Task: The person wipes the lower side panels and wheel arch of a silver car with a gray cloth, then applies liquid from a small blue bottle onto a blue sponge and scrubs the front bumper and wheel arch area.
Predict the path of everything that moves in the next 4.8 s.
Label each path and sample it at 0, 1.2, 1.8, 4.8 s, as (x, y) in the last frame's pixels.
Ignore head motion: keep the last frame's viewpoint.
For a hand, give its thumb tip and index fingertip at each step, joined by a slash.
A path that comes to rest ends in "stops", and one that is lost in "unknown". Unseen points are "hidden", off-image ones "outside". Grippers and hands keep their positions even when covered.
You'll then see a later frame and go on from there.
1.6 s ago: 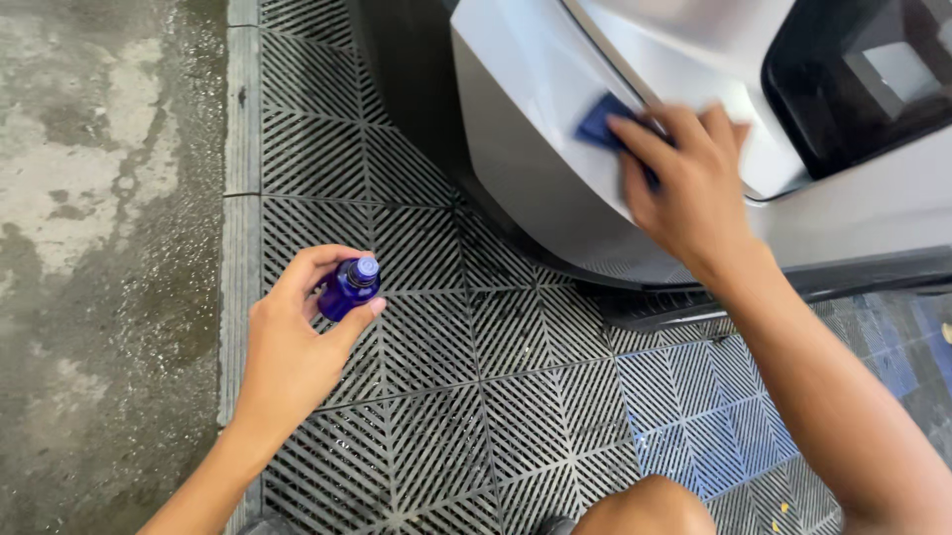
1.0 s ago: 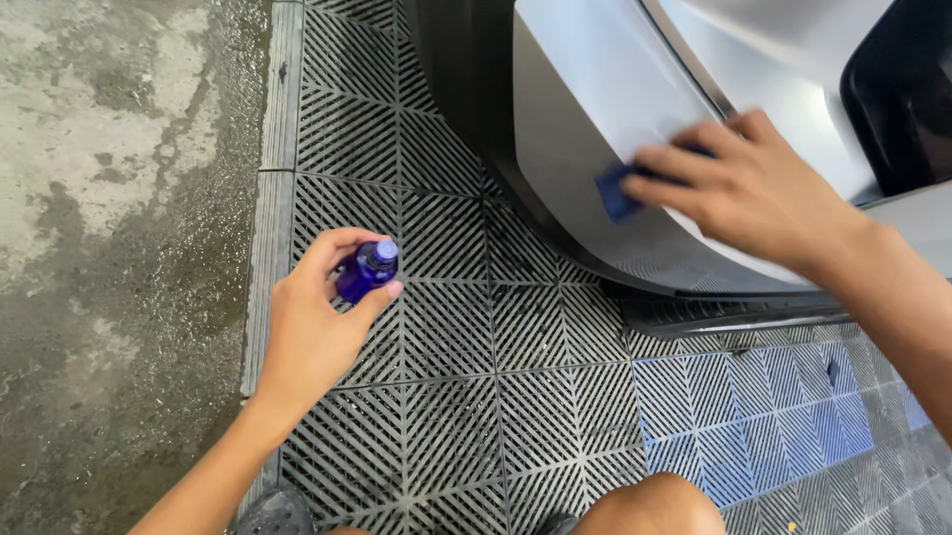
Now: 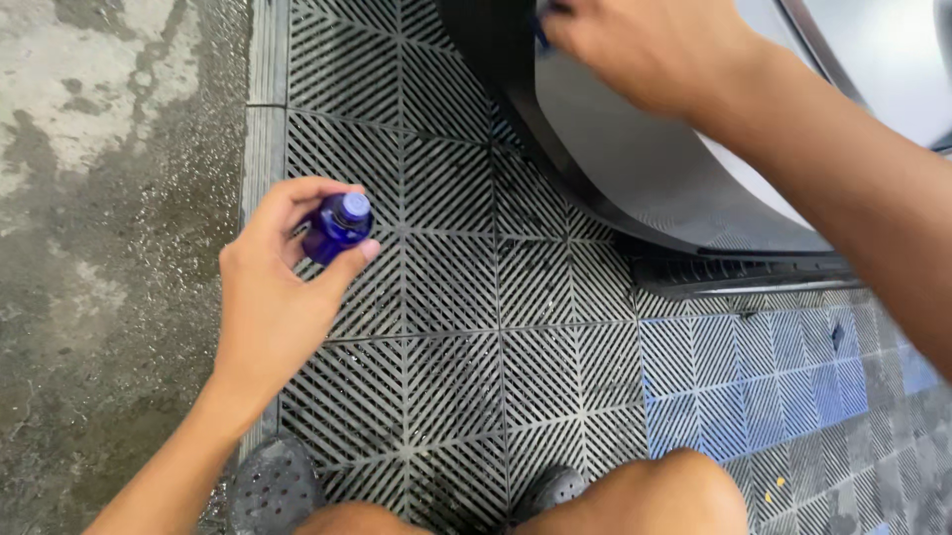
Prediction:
small blue bottle: (338, 227) (485, 243) (573, 239) (686, 250)
blue applicator sponge: (546, 27) (651, 205) (861, 229) outside
left hand: (369, 249)/(346, 201) (506, 264)/(498, 213) (583, 272)/(580, 217) (687, 277)/(703, 228)
right hand: (611, 80)/(582, 61) (662, 242)/(661, 226) (846, 255)/(844, 247) outside

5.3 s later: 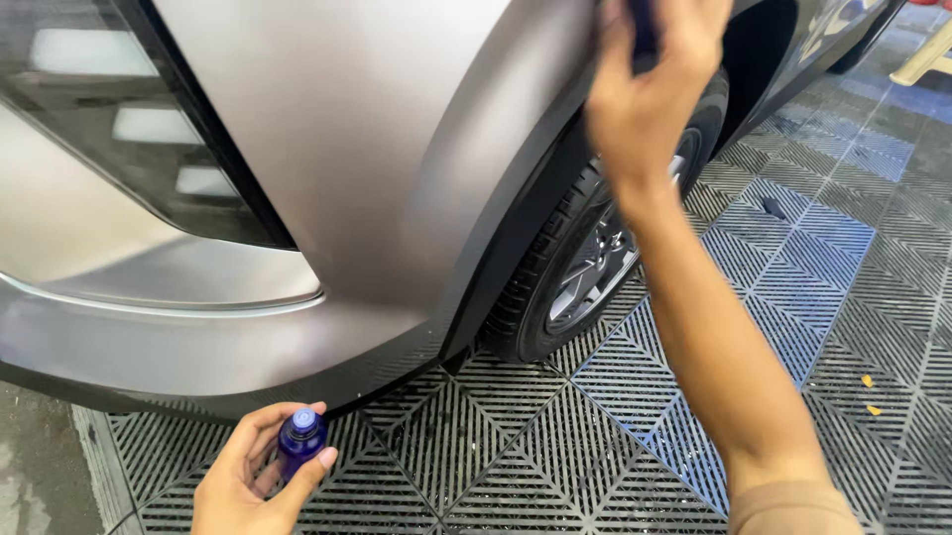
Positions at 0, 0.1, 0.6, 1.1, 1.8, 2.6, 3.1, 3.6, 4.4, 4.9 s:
small blue bottle: (302, 440) (309, 435) (305, 446) (284, 454) outside outside outside outside (204, 530) outside
blue applicator sponge: (640, 25) (467, 129) (638, 65) (471, 154) (60, 267) (270, 361) (298, 368) (320, 374) (365, 318) (148, 356)
left hand: (327, 452)/(304, 412) (334, 450)/(313, 407) (331, 462)/(310, 417) (314, 465)/(289, 424) outside/(145, 520) outside outside outside (241, 534)/(203, 500) outside
right hand: outside (527, 176)/(501, 130) (605, 39)/(628, 37) (482, 195)/(463, 185) (123, 272)/(67, 266) (311, 337)/(258, 354) (136, 392)/(142, 378) (356, 397)/(348, 387) (383, 333)/(362, 335) (203, 384)/(200, 365)

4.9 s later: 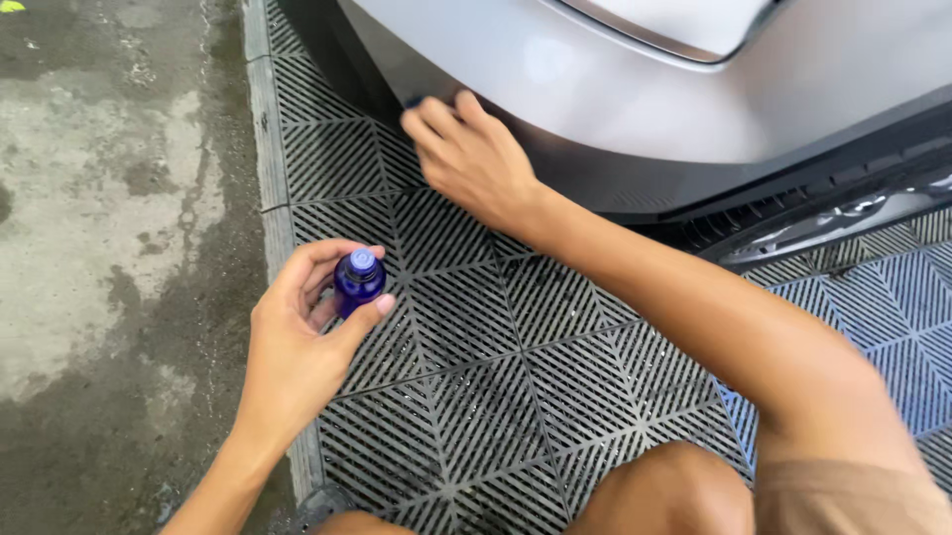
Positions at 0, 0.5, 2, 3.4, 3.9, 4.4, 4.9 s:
small blue bottle: (359, 281) (291, 283) (502, 230) (618, 293) outside hidden hidden
blue applicator sponge: (416, 106) outside hidden hidden hidden hidden hidden
left hand: (387, 301)/(361, 253) (321, 302)/(294, 255) (525, 254)/(514, 209) (649, 320)/(632, 248) outside unknown
right hand: (445, 158)/(450, 138) (438, 44)/outside unknown

